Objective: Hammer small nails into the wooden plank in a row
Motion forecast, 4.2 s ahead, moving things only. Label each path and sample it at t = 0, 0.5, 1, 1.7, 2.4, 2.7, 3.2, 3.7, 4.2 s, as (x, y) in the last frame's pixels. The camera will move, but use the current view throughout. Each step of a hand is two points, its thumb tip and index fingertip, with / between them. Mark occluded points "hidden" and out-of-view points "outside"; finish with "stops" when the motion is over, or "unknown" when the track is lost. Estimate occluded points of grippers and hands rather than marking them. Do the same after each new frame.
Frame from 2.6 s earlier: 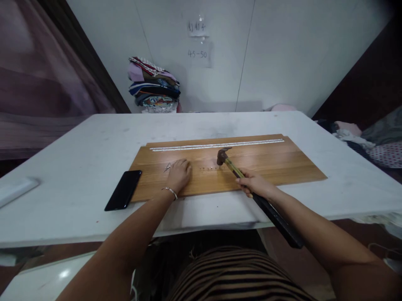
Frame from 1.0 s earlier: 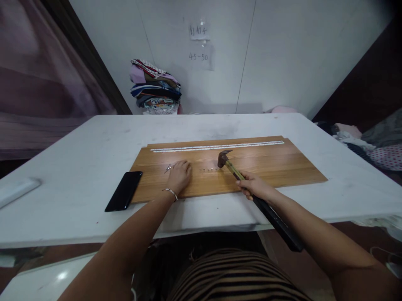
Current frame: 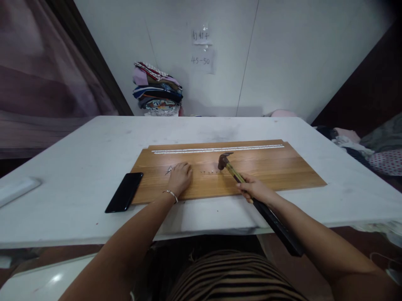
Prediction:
claw hammer with black grip: (258, 203) (257, 204) (257, 204) (257, 203) (258, 203) (257, 204) (258, 203) (257, 204) (250, 199)
left hand: (191, 170)/(192, 170) (191, 170)/(192, 171) (191, 170)/(192, 171) (191, 171)/(192, 170) (191, 171)/(193, 170) (191, 171)/(193, 170) (191, 171)/(193, 171) (191, 170)/(192, 169) (231, 162)/(234, 172)
right hand: (236, 187)/(232, 179) (236, 188)/(235, 183) (236, 188)/(234, 181) (236, 187)/(236, 180) (236, 186)/(236, 180) (236, 188)/(234, 181) (236, 186)/(235, 180) (235, 188)/(233, 180) (230, 181)/(227, 174)

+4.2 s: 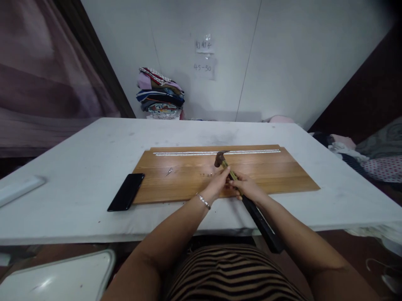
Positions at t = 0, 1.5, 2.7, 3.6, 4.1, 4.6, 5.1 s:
claw hammer with black grip: (247, 201) (194, 206) stops
left hand: (230, 165)/(232, 174) (219, 173)/(215, 180) (216, 168)/(217, 180) (219, 166)/(218, 179) (217, 168)/(218, 179) stops
right hand: (228, 183)/(226, 176) (256, 164)/(256, 163) (256, 164)/(256, 165) stops

